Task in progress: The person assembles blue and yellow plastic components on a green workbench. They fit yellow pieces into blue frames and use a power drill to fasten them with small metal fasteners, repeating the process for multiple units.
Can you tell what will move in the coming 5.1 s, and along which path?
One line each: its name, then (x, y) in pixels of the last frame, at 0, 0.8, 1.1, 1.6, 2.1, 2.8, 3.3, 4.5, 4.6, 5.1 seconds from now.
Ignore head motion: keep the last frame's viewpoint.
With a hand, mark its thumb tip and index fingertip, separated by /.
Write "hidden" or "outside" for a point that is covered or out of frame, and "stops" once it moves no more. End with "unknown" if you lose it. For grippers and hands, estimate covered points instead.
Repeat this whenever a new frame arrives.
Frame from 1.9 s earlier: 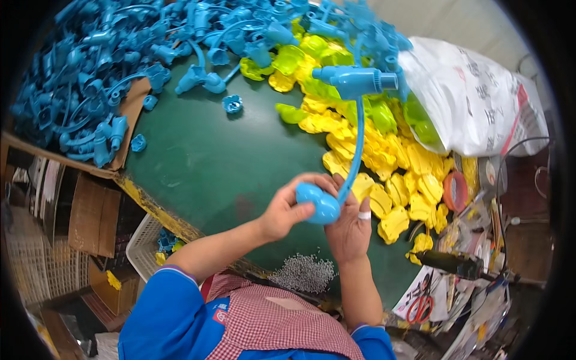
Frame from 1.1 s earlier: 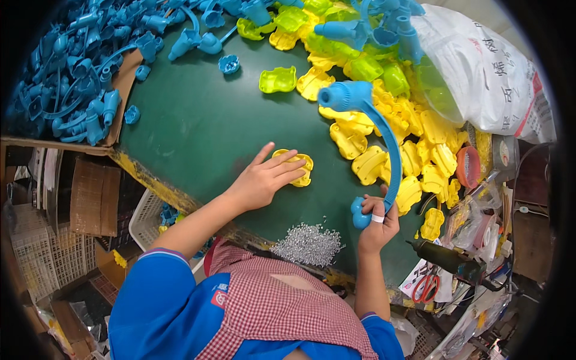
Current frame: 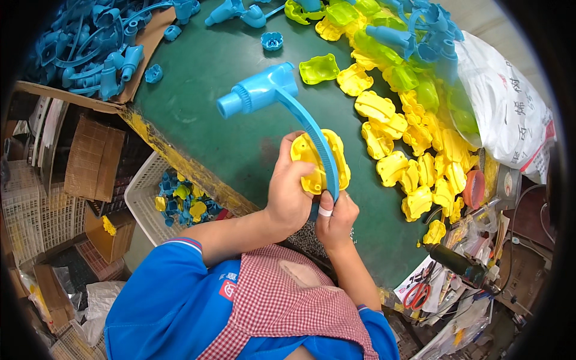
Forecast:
blue curved plastic frame: (317, 135) (277, 154) (282, 147) (273, 141) (273, 142) (266, 137) (271, 143) (219, 110) stops
blue curved plastic frame: hidden hidden hidden hidden hidden hidden hidden (407, 32) (407, 32) (442, 124)
blue curved plastic frame: hidden hidden hidden hidden hidden hidden hidden (386, 88) (387, 62) (317, 63)
yellow plastic base plate: (320, 162) (282, 157) (289, 153) (308, 138) (299, 133) (297, 131) (300, 134) (219, 109) stops
translucent green plastic shell: (319, 69) (312, 120) (322, 119) (300, 162) (309, 155) (303, 155) (305, 158) hidden hidden hidden
left hand: (310, 160)/(311, 133) (263, 147)/(269, 138) (262, 143)/(274, 134) (275, 135)/(293, 131) (278, 137)/(297, 131) (277, 132)/(291, 130) (299, 158)/(298, 135) (370, 94)/(368, 62) (376, 77)/(361, 52) (353, 79)/(357, 71)
right hand: (317, 195)/(322, 200) (326, 116)/(333, 96) (326, 140)/(342, 113) (318, 181)/(330, 149) (314, 174)/(334, 140) (307, 177)/(329, 138) (307, 181)/(332, 138) (379, 105)/(401, 74) (403, 116)/(421, 81) (424, 166)/(420, 163)

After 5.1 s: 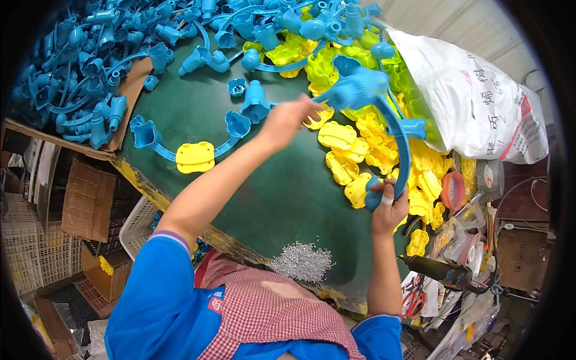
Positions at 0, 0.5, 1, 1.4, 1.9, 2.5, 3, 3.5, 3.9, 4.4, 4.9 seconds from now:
blue curved plastic frame: (401, 139) (386, 166) (353, 157) (298, 176) (289, 176) (284, 196) (274, 201) (270, 184) (250, 200) (194, 165) (194, 165)
blue curved plastic frame: (275, 107) (301, 117) (301, 117) (301, 117) (301, 117) (301, 117) (301, 117) (301, 117) (301, 117) (311, 100) (385, 176)
yellow plastic base plate: (319, 115) (282, 155) (307, 200) (296, 197) (293, 193) (282, 196) (273, 206) (283, 180) (252, 205) (191, 168) (191, 168)
translucent green plastic shell: hidden hidden hidden (343, 114) (343, 114) (342, 110) (300, 172) (292, 199) (257, 219) hidden hidden
left hand: (310, 115)/(315, 106) (278, 168)/(286, 160) (303, 199)/(301, 177) (298, 194)/(292, 168) (294, 194)/(291, 168) (268, 187)/(282, 183) (257, 195)/(269, 192) (279, 187)/(291, 177) (243, 195)/(255, 183) (190, 180)/(170, 172) (340, 154)/(341, 131)
right hand: (389, 183)/(385, 180) (379, 214)/(368, 213) (319, 204)/(334, 211) (306, 220)/(308, 225) (305, 220)/(298, 235) (341, 119)/(342, 101) (306, 186)/(318, 159) (297, 214)/(315, 179) (283, 217)/(275, 201) (317, 106)/(317, 96) (379, 212)/(375, 206)

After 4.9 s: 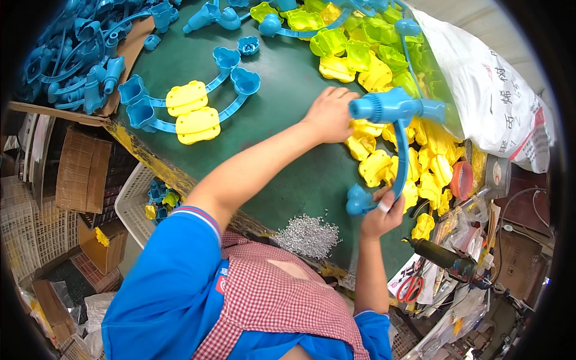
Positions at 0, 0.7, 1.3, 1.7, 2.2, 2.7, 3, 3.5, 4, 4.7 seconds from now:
blue curved plastic frame: (402, 153) (370, 132) (307, 150) (265, 139) (268, 168) (263, 170) (250, 157) (246, 145) (207, 117) (210, 116)
yellow plastic base plate: hidden (320, 161) (315, 168) (273, 146) (270, 170) (267, 174) (277, 146) (263, 149) (209, 115) (211, 115)
translucent green plastic shell: (328, 43) (328, 43) (328, 43) (328, 43) (331, 74) (306, 149) (285, 170) (282, 164) hidden hidden
left hand: (353, 124)/(356, 100) (316, 157)/(317, 139) (309, 170)/(299, 134) (268, 154)/(264, 131) (252, 160)/(265, 155) (248, 165)/(259, 156) (256, 152)/(275, 144) (265, 162)/(272, 145) (194, 135)/(181, 130) (368, 145)/(370, 131)
right hand: (392, 190)/(388, 183) (348, 181)/(347, 186) (317, 198)/(307, 206) (298, 182)/(292, 195) (332, 83)/(330, 67) (309, 169)/(322, 137) (297, 192)/(306, 155) (284, 196)/(297, 149) (368, 117)/(376, 98) (413, 113)/(419, 94)

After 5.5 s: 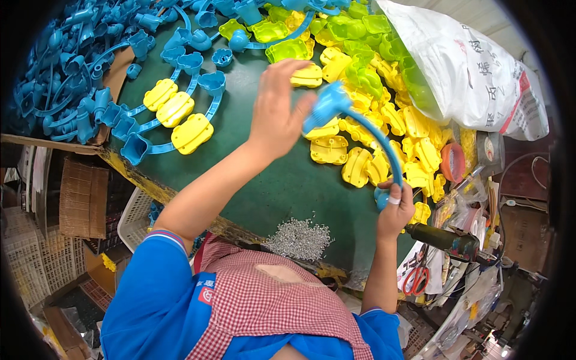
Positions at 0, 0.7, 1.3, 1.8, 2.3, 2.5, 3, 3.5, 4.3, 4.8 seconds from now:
blue curved plastic frame: (383, 139) (329, 122) (308, 118) (248, 145) (226, 164) (228, 163) (229, 168) (213, 160) (188, 151) (185, 140)
blue curved plastic frame: (284, 40) (284, 40) (284, 40) (284, 40) (284, 40) (284, 40) (284, 40) (284, 40) (284, 40) (300, 45)
yellow plastic base plate: (322, 129) (303, 163) (281, 154) (260, 154) (236, 170) (234, 167) (241, 170) (235, 144) (192, 148) (185, 140)
translucent green plastic shell: (288, 51) (288, 51) (288, 51) (288, 51) (276, 58) (289, 115) (289, 135) (255, 161) hidden hidden
left hand: (321, 108)/(318, 77) (302, 169)/(302, 137) (274, 150)/(271, 131) (247, 163)/(247, 134) (234, 171)/(236, 155) (226, 166)/(231, 155) (223, 167)/(229, 156) (232, 164)/(240, 145) (185, 151)/(178, 147) (217, 172)/(215, 167)
right hand: (392, 182)/(388, 179) (330, 175)/(330, 181) (298, 182)/(308, 188) (278, 190)/(275, 204) (286, 70)/(287, 47) (287, 121)/(304, 93) (291, 155)/(296, 122) (261, 186)/(266, 141) (272, 85)/(267, 70) (282, 63)/(275, 55)

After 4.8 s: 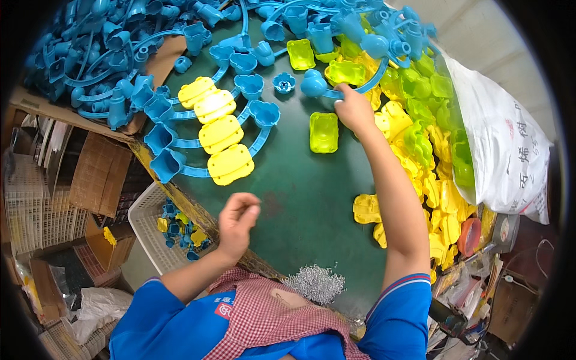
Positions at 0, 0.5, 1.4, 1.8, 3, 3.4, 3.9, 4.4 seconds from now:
blue curved plastic frame: (364, 88) (413, 104) (455, 185) (446, 195) (312, 218) (258, 228) (212, 229) (259, 245)
blue curved plastic frame: hidden hidden (449, 117) (439, 112) (432, 116) stops
yellow plastic base plate: hidden hidden (322, 211) (331, 213) (318, 227) (275, 222) (226, 221) (275, 238)
translucent green plastic shell: (324, 132) (324, 132) (324, 132) (324, 132) (324, 132) (324, 132) (324, 132) (307, 195)
left hand: (255, 206)/(255, 200) (372, 137)/(378, 114) (316, 204)/(321, 187) (327, 217)/(326, 186) (313, 227)/(316, 195) (285, 227)/(260, 186) (228, 210)/(225, 187) (258, 223)/(270, 209)
right hand: (342, 103)/(336, 90) (409, 155)/(420, 143) (438, 220)/(435, 215) (419, 228)/(422, 227) (318, 247)/(320, 246) (301, 240)/(300, 256) (292, 181)/(295, 179) (314, 203)/(322, 175)

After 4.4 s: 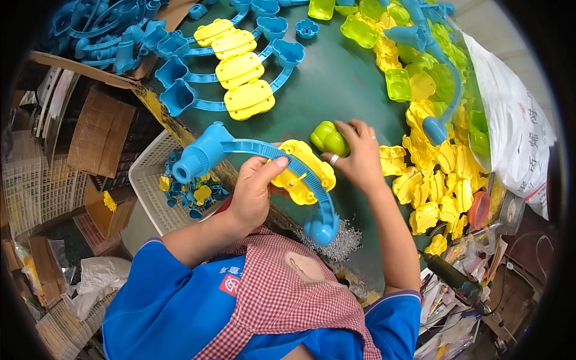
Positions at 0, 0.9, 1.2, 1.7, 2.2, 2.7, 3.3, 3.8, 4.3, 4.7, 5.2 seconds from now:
blue curved plastic frame: (295, 164) (327, 153) (277, 147) (285, 126) stops
blue curved plastic frame: (456, 79) (456, 79) (456, 79) (470, 129) (448, 157) (422, 142) (366, 136) (343, 159) (332, 186) (337, 170) (365, 179)
yellow plastic base plate: (301, 172) (343, 153) (281, 144) (282, 125) stops
yellow plastic base plate: (392, 160) (392, 160) (392, 160) (395, 160) (385, 195) (377, 185) (362, 159) (341, 160) (332, 192) (360, 171) (392, 182)
translucent green plastic shell: (329, 139) (348, 178) hidden hidden hidden hidden hidden hidden hidden hidden hidden
translucent green plastic shell: (398, 85) (398, 85) (398, 85) (398, 85) (398, 85) (398, 85) (398, 85) (398, 85) (367, 161) (393, 214) (415, 225)
left hand: (281, 158)/(293, 146) (334, 177)/(339, 152) (249, 145)/(245, 131) (380, 174)/(390, 153) (373, 188)/(402, 166) (366, 197)/(392, 161) (359, 155)/(357, 130) (337, 150)/(330, 130) (315, 166)/(321, 158) (341, 168)/(348, 160) (374, 188)/(379, 173)
right hand: (334, 151)/(344, 122) (341, 210)/(367, 174) (410, 129)/(429, 119) (454, 169)/(450, 159) (409, 200)/(408, 202) (380, 186)/(390, 191) (353, 187)/(353, 191) (375, 122)/(372, 117) (364, 164)/(374, 147) (366, 213)/(397, 192) (372, 221)/(407, 200)

